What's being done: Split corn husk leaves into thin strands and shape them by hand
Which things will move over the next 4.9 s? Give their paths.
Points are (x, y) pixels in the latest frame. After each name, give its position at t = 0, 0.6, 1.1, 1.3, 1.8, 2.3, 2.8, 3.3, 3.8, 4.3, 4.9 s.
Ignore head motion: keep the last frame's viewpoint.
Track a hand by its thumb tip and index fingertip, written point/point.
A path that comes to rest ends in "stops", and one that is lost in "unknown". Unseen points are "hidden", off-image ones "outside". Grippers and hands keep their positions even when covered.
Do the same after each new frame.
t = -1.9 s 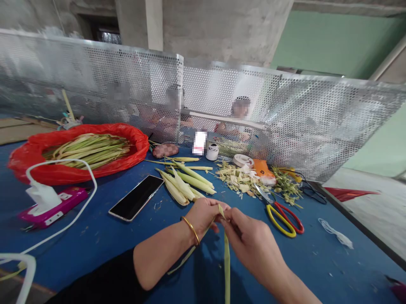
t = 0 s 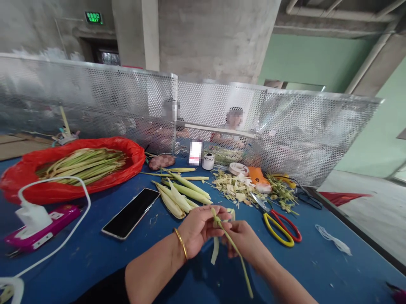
knotted pale green corn husk strip: (218, 221) (223, 222) (227, 236) (226, 233) (227, 235) (228, 235) (226, 234) (226, 233) (230, 223) (223, 215) (222, 216)
left hand: (219, 207)/(224, 211) (224, 210)/(226, 214) (234, 231)/(235, 241) (235, 230)/(235, 239) (236, 232)/(227, 229) (238, 230)/(230, 230) (234, 225)/(227, 228) (226, 225)/(235, 229) (238, 230)/(239, 229) (231, 215)/(226, 216) (231, 216)/(227, 217)
right hand: (219, 226)/(226, 240) (233, 222)/(228, 227) (229, 215)/(234, 226) (230, 215)/(234, 227) (229, 217)/(232, 227) (233, 214)/(238, 226) (230, 217)/(236, 227) (231, 216)/(239, 226) (234, 213)/(240, 225) (235, 223)/(230, 221) (240, 214)/(236, 223)

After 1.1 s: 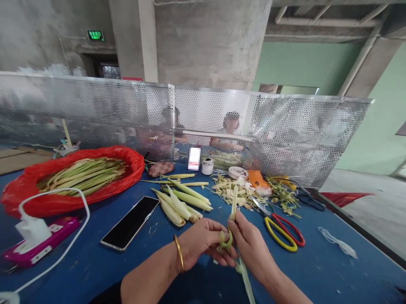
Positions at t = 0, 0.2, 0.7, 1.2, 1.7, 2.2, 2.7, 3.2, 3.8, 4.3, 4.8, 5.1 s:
knotted pale green corn husk strip: (226, 241) (226, 239) (226, 241) (228, 240) (226, 240) (225, 239) (230, 228) (222, 220) (221, 221) (222, 223) (225, 223) (225, 224)
left hand: (233, 236)/(235, 246) (234, 235)/(235, 244) (235, 237)/(226, 234) (237, 235)/(229, 236) (233, 231)/(226, 233) (226, 231)/(234, 234) (236, 235)/(238, 234) (229, 220)/(225, 222) (229, 221)/(226, 222) (230, 226)/(228, 224) (233, 230)/(232, 229) (232, 232)/(231, 236)
right hand: (228, 220)/(233, 231) (229, 220)/(234, 232) (228, 222)/(232, 232) (232, 219)/(238, 231) (229, 222)/(235, 232) (230, 220)/(239, 231) (233, 218)/(240, 230) (233, 228)/(229, 226) (238, 219)/(234, 228) (236, 216)/(236, 226) (237, 220)/(234, 228) (236, 221)/(234, 230)

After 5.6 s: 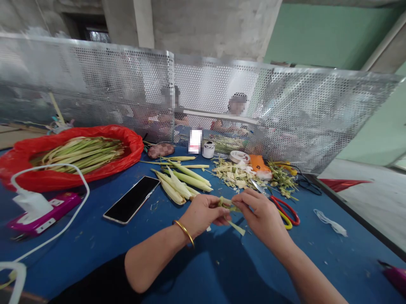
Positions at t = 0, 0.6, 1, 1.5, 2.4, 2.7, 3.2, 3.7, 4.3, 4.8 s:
left hand: (231, 211)/(230, 214) (231, 214)/(231, 216) (229, 213)/(229, 216) (228, 214)/(229, 210) (231, 215)/(230, 215) (230, 217)/(231, 218) (228, 219)/(232, 220) (233, 216)/(223, 206) (234, 211)/(232, 215) (235, 208)/(221, 203)
right hand: (236, 200)/(232, 207) (232, 204)/(226, 201) (234, 209)/(221, 200) (240, 196)/(236, 197) (234, 202)/(231, 208) (230, 202)/(231, 211) (230, 205)/(229, 211) (231, 203)/(229, 210) (233, 201)/(232, 207) (233, 202)/(232, 208)

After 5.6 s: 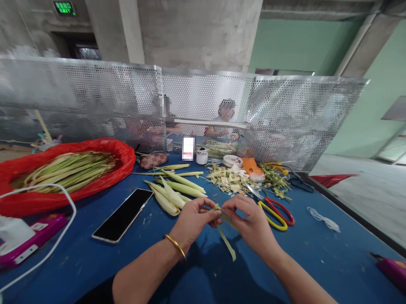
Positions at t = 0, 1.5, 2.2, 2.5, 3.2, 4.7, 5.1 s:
knotted pale green corn husk strip: (219, 211) (224, 225) (235, 246) (234, 244) (236, 241) (212, 206) (211, 204)
left hand: (227, 210)/(216, 209) (228, 234)/(226, 225) (237, 257)/(234, 262) (238, 254)/(238, 257) (244, 252)/(242, 258) (220, 207)/(217, 204) (217, 205)/(216, 204)
right hand: (225, 208)/(224, 217) (221, 216)/(226, 225) (223, 205)/(227, 216) (233, 199)/(233, 204) (244, 188)/(243, 191) (217, 217)/(227, 230) (220, 226)/(226, 237)

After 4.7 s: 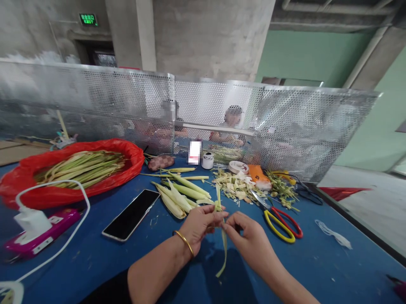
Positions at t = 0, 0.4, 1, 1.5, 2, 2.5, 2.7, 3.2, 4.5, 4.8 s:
knotted pale green corn husk strip: (219, 211) (218, 209) (220, 208) (219, 210) (219, 209) (230, 221) (230, 222) (233, 226) (220, 210) (220, 210)
left hand: (228, 212)/(224, 210) (225, 211)/(223, 210) (226, 208)/(226, 208) (226, 209)/(225, 209) (224, 205)/(220, 206) (233, 212)/(234, 224) (238, 225)/(234, 230) (236, 228)/(235, 232) (221, 201)/(226, 211) (224, 207)/(226, 211)
right hand: (224, 223)/(234, 237) (227, 232)/(233, 244) (214, 233)/(213, 227) (223, 233)/(228, 243) (222, 252)/(221, 258) (233, 209)/(232, 216) (231, 213)/(234, 223) (238, 207)/(239, 211) (229, 217)/(236, 229) (222, 221)/(231, 235)

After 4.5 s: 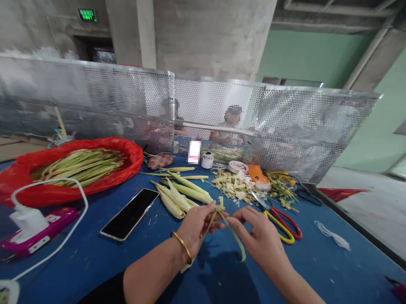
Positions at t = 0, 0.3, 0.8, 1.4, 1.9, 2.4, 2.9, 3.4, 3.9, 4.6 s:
knotted pale green corn husk strip: (219, 209) (220, 210) (220, 213) (229, 219) (232, 228) (223, 221) (229, 225) (224, 216) (219, 215) (229, 222)
left hand: (220, 201)/(225, 210) (224, 207)/(225, 210) (223, 211)/(221, 212) (233, 216)/(233, 228) (235, 230)/(234, 237) (234, 239)/(238, 250) (237, 247)/(240, 256) (225, 206)/(228, 219) (226, 212)/(222, 215) (237, 223)/(233, 228)
right hand: (229, 216)/(235, 229) (222, 221)/(230, 234) (231, 222)/(239, 235) (230, 211)/(229, 221) (231, 213)/(237, 224) (225, 223)/(225, 226) (228, 221)/(233, 233) (242, 206)/(241, 216) (233, 218)/(235, 230) (230, 214)/(233, 223)

